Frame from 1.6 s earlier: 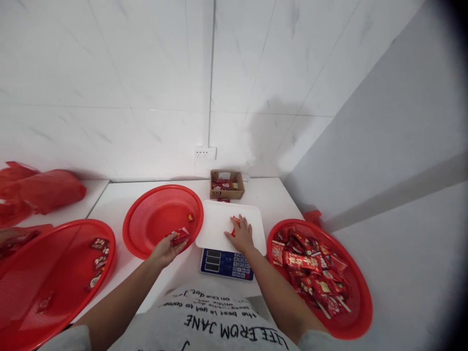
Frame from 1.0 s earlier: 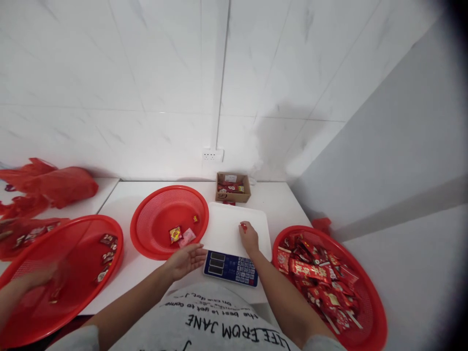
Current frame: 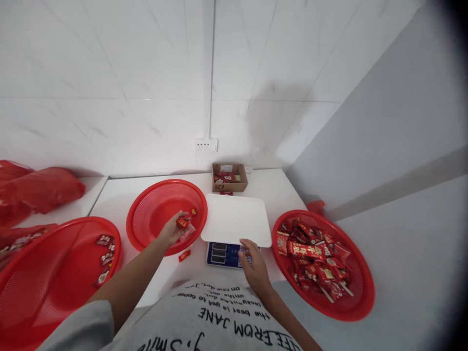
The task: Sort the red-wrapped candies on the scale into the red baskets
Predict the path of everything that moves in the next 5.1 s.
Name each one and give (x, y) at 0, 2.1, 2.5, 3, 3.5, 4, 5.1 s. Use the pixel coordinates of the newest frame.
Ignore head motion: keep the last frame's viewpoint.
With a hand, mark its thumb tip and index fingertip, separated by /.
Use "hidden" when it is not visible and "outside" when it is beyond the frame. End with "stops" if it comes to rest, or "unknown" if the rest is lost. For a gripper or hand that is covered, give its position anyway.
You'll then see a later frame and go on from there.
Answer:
handful of small red candies: (183, 222) hidden (192, 227) stops
flat plain red packet: hidden hidden hidden hidden hidden (298, 237) (221, 226)
left hand: (183, 212)/(187, 214) (204, 224)/(201, 219) (238, 251)/(237, 245) (245, 250)/(246, 246) (242, 253)/(244, 248) (252, 251)/(252, 248) (224, 228)/(224, 223)
right hand: (241, 252)/(239, 242) (290, 255)/(290, 240) (296, 248)/(297, 239) (291, 243)/(293, 239) (285, 243)/(287, 239) (306, 234)/(304, 233) (258, 228)/(258, 220)

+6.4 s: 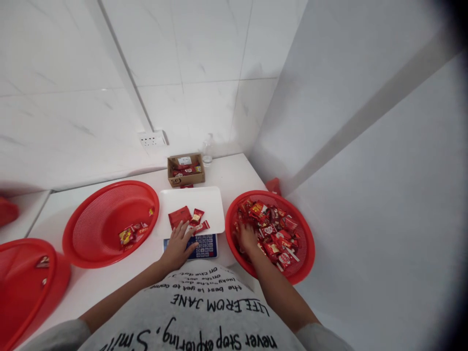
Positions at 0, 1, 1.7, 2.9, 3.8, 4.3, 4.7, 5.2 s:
orange-red wrapped candy: hidden (244, 217) (194, 222) (188, 226) (206, 218) stops
left hand: (195, 242)/(195, 229) (196, 241)/(199, 233) (189, 240)/(193, 228) (188, 243)/(191, 230) (204, 236)/(209, 221) (202, 237)/(205, 220) (192, 248)/(192, 231) (196, 244)/(196, 229)
right hand: (235, 230)/(238, 221) (239, 216)/(239, 214) (210, 216)/(209, 214) (240, 227)/(237, 224) (247, 229)/(247, 221) (255, 223)/(260, 214) (260, 222)/(259, 219) (255, 239)/(262, 227)

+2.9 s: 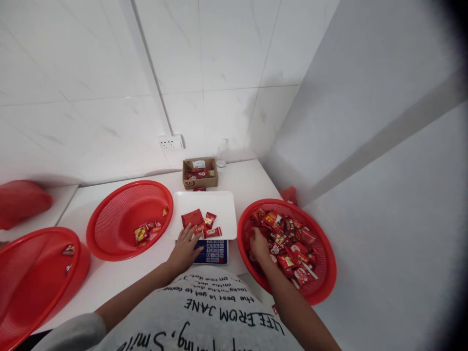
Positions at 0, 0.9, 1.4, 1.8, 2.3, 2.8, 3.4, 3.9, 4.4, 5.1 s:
orange-red wrapped candy: (200, 229) (219, 222) stops
red candy with white logo: hidden hidden hidden hidden hidden (283, 242) (215, 243) (199, 224) hidden hidden
left hand: (200, 246)/(202, 233) (216, 240)/(222, 225) (214, 242)/(217, 225) (203, 251)/(203, 234) (208, 248)/(208, 232) (206, 247)/(208, 233) (219, 248)/(218, 246) (199, 223)/(199, 221) (212, 235)/(214, 221) (212, 232)/(207, 215)
right hand: (252, 235)/(249, 231) (261, 238)/(260, 230) (269, 233)/(274, 224) (274, 232)/(273, 229) (268, 249)/(276, 237) (277, 238)/(276, 236) (219, 245)/(218, 241) (228, 243)/(228, 238) (237, 239)/(236, 236) (244, 250)/(248, 237)

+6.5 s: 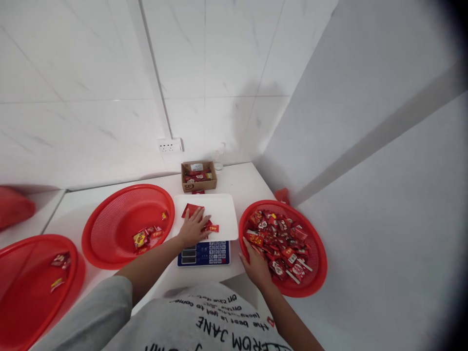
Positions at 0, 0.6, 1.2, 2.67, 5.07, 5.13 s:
red plastic basket: (31, 289) (31, 289) (31, 289) (31, 289) (58, 306) (68, 301)
flat plain red packet: (192, 212) (193, 215) (195, 215) (202, 225) stops
left hand: (211, 231)/(211, 216) (207, 225)/(202, 210) (193, 216)/(193, 206) (200, 228)/(196, 213) (146, 267)/(131, 250) (149, 268)/(135, 251)
right hand: (242, 254)/(245, 238) (242, 253)/(245, 239) (204, 244)/(202, 227) (213, 235)/(212, 220) (247, 243)/(248, 235) (246, 243)/(248, 235)

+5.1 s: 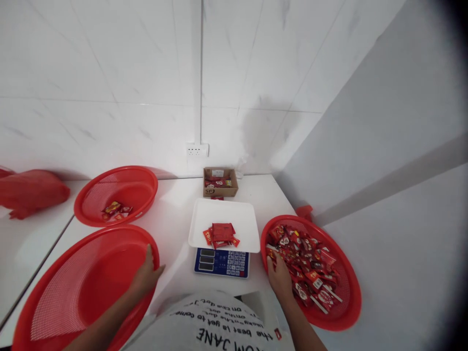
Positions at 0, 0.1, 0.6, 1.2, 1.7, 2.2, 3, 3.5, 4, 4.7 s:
red plastic basket: (116, 195) (116, 195) (114, 195) (95, 196) (84, 197) stops
red plastic basket: (89, 291) (98, 288) (130, 273) (134, 254) (136, 242) (149, 227) (149, 219) stops
flat plain red packet: (222, 232) (222, 232) (222, 232) (222, 232) (222, 232) (222, 232) (221, 219) (172, 229) (169, 233) (169, 233)
left hand: (165, 266)/(151, 246) (167, 268)/(155, 248) (189, 254)/(177, 235) (188, 237)/(178, 222) (181, 248)/(178, 230) (178, 251)/(184, 232) (224, 230)/(223, 216) (179, 227)/(176, 225) (220, 248)/(218, 234) (194, 233)/(198, 231)

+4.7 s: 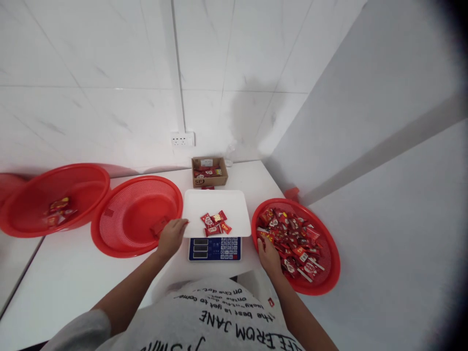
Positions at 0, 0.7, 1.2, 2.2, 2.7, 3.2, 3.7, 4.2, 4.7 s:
red and cream wrapped candy: (219, 216) (222, 216) (224, 223) hidden hidden hidden (154, 225) stops
slim red wrapped candy: (213, 230) (219, 231) (222, 232) hidden hidden hidden hidden hidden hidden
red candy with white logo: (208, 220) (207, 216) (213, 223) (163, 230) (140, 233) stops
left hand: (185, 225)/(189, 222) (227, 241)/(230, 222) (227, 242)/(225, 231) unknown
right hand: (260, 240)/(258, 235) (259, 239)/(257, 235) (259, 239)/(257, 235) (259, 240)/(257, 236) (259, 240)/(257, 236) (261, 239)/(259, 235) (261, 247)/(262, 231) (274, 240)/(268, 233) (293, 228)/(287, 228)

